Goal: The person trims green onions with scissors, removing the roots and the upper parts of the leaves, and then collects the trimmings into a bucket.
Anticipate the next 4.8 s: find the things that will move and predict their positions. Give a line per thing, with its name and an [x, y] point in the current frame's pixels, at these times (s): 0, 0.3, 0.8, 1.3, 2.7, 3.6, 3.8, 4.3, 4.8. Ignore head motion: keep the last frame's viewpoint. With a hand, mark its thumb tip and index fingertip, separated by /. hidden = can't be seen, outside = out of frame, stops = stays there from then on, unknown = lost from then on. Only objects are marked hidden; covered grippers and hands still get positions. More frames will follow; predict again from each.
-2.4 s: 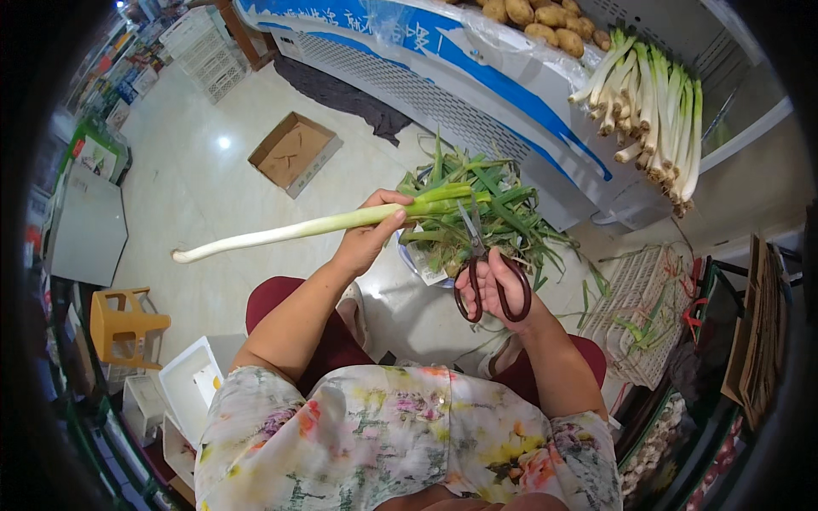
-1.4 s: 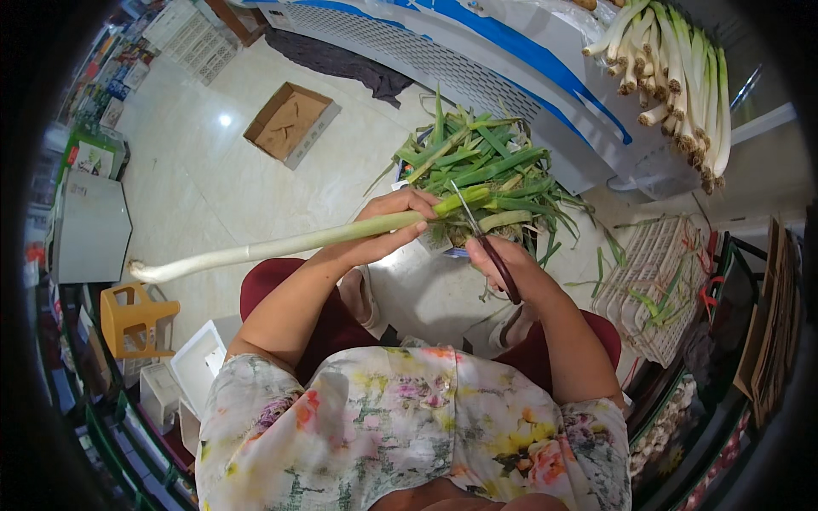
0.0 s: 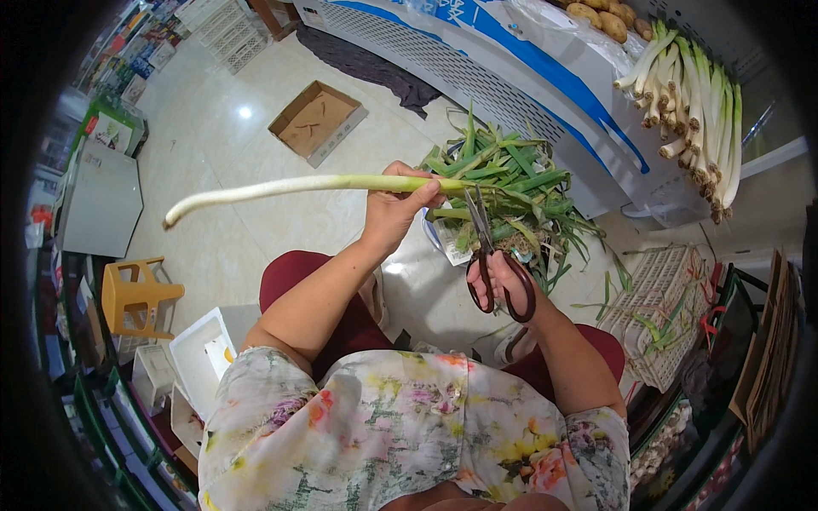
long green onion: [326, 183] [330, 192] [326, 199] [325, 218] [348, 247] [338, 197] [344, 214] [369, 241] [361, 235]
scissors with dark red handles: [487, 249] [488, 248] [486, 253] [491, 241] [493, 246] [507, 245] [509, 247] [506, 237] [510, 238]
left hand: [434, 182]/[425, 180] [437, 187]/[427, 185] [441, 193]/[432, 187] [444, 199]/[434, 192] [456, 215]/[452, 205] [423, 189]/[413, 186] [430, 201]/[419, 193] [430, 222]/[424, 211] [431, 210]/[422, 201]
right hand: [494, 251]/[477, 281] [494, 247]/[475, 281] [473, 263]/[478, 272] [469, 262]/[510, 247] [477, 260]/[502, 265] [511, 243]/[498, 277] [492, 258]/[505, 267] [484, 258]/[514, 249] [489, 250]/[510, 263]

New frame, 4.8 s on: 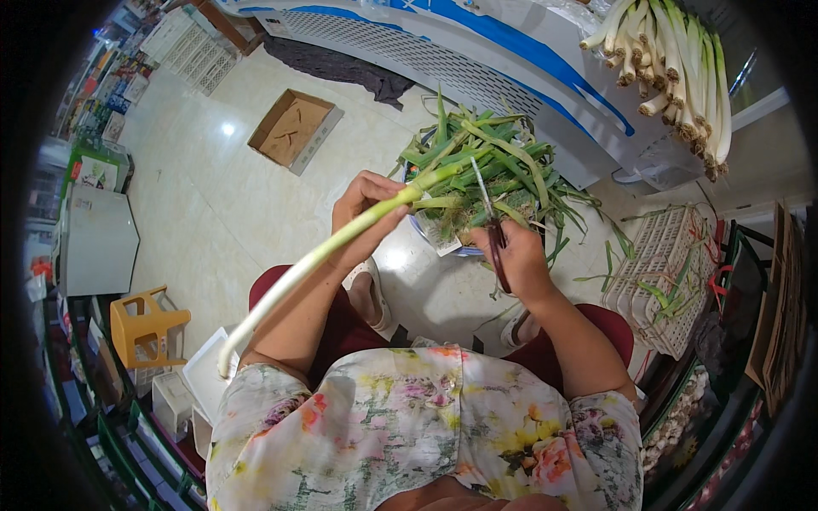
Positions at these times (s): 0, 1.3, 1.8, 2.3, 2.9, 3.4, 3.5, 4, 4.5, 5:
long green onion: [336, 241] [322, 191] [342, 184] [340, 181] [340, 179] [336, 178] [335, 178] [336, 180] [336, 185] [332, 192]
scissors with dark red handles: [492, 222] [489, 219] [493, 223] [493, 225] [491, 235] [490, 235] [489, 237] [485, 243] [489, 229] [490, 225]
left hand: [403, 206]/[393, 197] [358, 174]/[352, 179] [350, 175]/[348, 178] [346, 174]/[345, 175] [339, 174]/[340, 173] [339, 173]/[337, 174] [338, 172]/[339, 172] [337, 173]/[338, 173] [357, 175]/[352, 176] [360, 167]/[370, 162]
right hand: [472, 238]/[496, 248] [503, 208]/[472, 253] [528, 207]/[472, 267] [530, 208]/[471, 270] [529, 220]/[471, 280] [530, 221]/[473, 285] [528, 223]/[472, 286] [503, 246]/[470, 277] [491, 220]/[477, 256] [472, 229]/[490, 236]

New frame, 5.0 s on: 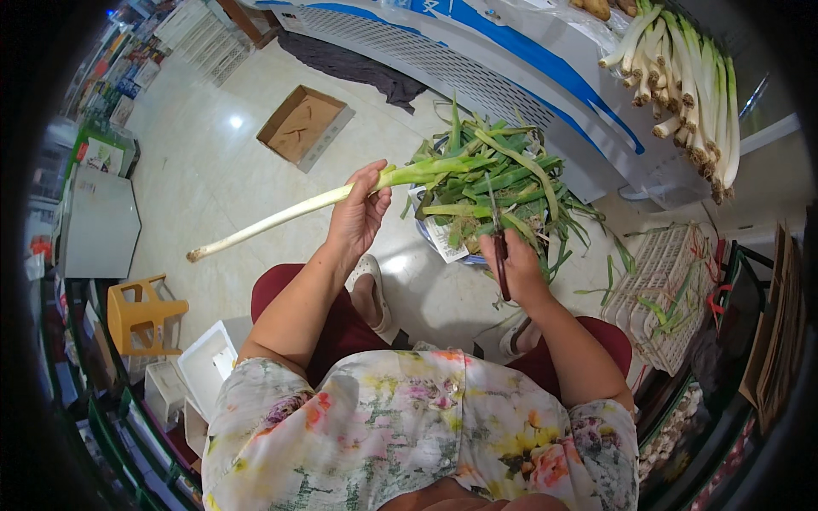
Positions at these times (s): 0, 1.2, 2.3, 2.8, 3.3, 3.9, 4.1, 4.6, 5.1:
long green onion: [343, 193] [359, 176] [362, 177] [368, 168] [422, 158] [401, 208] [385, 223] [354, 282] [378, 313]
scissors with dark red handles: [498, 234] [509, 237] [498, 255] [516, 244] [535, 229] [552, 218] [543, 221] [528, 250] [520, 243]
left hand: [372, 169]/[382, 165] [363, 168]/[373, 169] [373, 175]/[384, 177] [398, 177]/[403, 177] [410, 191]/[416, 169] [380, 226]/[394, 198] [364, 240]/[379, 214] [349, 298]/[356, 268] [369, 318]/[387, 309]
right hand: [480, 237]/[497, 245] [496, 260]/[522, 238] [485, 278]/[513, 256] [500, 250]/[522, 265] [513, 234]/[536, 244] [531, 224]/[568, 215] [522, 233]/[557, 222] [511, 260]/[536, 259] [493, 268]/[537, 244]

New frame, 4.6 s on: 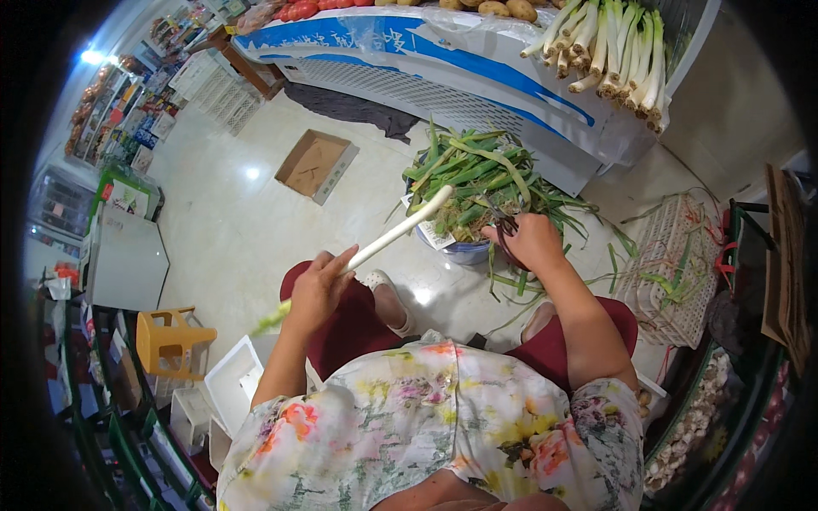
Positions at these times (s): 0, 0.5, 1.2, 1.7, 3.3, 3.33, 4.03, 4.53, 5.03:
long green onion: [354, 261] [378, 291] [385, 285] [387, 285] [383, 293] [383, 292] [356, 242] [624, 57] [618, 66]
scissors with dark red handles: [502, 225] [493, 218] [486, 209] [489, 209] [484, 213] [485, 212] [528, 190] [521, 200] [504, 186]
left hand: [351, 275]/[355, 248] [369, 293]/[386, 290] [373, 291]/[394, 288] [374, 290]/[397, 288] [376, 291]/[400, 292] [376, 291]/[400, 291] [343, 253]/[356, 236] [610, 35]/[622, 44] [626, 3]/[656, 5]
right hand: [486, 233]/[513, 234] [473, 244]/[507, 217] [475, 235]/[512, 212] [475, 234]/[509, 212] [476, 234]/[505, 213] [478, 233]/[506, 212] [514, 192]/[536, 203] [512, 188]/[514, 207] [493, 192]/[514, 197]

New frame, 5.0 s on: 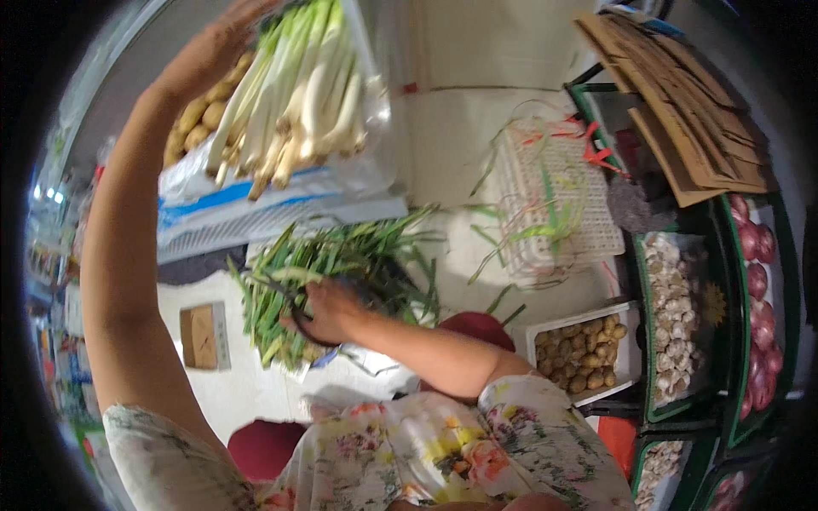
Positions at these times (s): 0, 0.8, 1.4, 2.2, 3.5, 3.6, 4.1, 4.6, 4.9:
scissors with dark red handles: [298, 303] [340, 330] [243, 388] [212, 368] [211, 378] [210, 374] [213, 367] stops
pile of green onion trimmings: [330, 284] [330, 284] [330, 284] [310, 295] [341, 282] [344, 276] [313, 291] [342, 276] [317, 284]
left hand: [251, 36]/[280, 1] [325, 472]/[307, 455] [230, 375]/[243, 369] [198, 361]/[205, 348] [198, 369]/[207, 357] [197, 365]/[206, 353] stops
right hand: [288, 322]/[318, 300] [350, 337]/[351, 330] [354, 347]/[312, 295] [327, 311]/[284, 290] [350, 284]/[357, 269] [358, 282]/[365, 267] [334, 290]/[348, 273] [376, 215]/[370, 234] [295, 246]/[317, 216]

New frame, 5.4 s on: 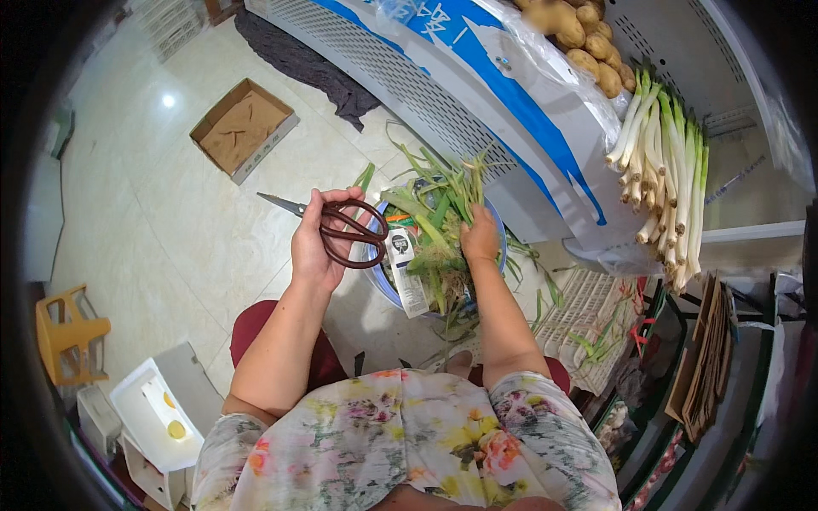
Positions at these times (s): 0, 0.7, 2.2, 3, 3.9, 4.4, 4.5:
scissors with dark red handles: [325, 220] [320, 224] [314, 230] [317, 222] [320, 217] [345, 191] [350, 193]
pile of green onion trimmings: [447, 227] [456, 228] [450, 242] [446, 238] [444, 241] [462, 246] [460, 245]
left hand: [313, 191]/[343, 194] [306, 196]/[337, 198] [303, 202]/[334, 204] [306, 194]/[338, 196] [305, 191]/[339, 191] [336, 166]/[372, 178] [333, 167]/[369, 180]
right hand: [461, 226]/[467, 209] [461, 232]/[476, 208] [435, 220]/[437, 203] [450, 253]/[478, 193] [405, 242]/[405, 229] [451, 213]/[458, 188] [466, 222]/[472, 195]

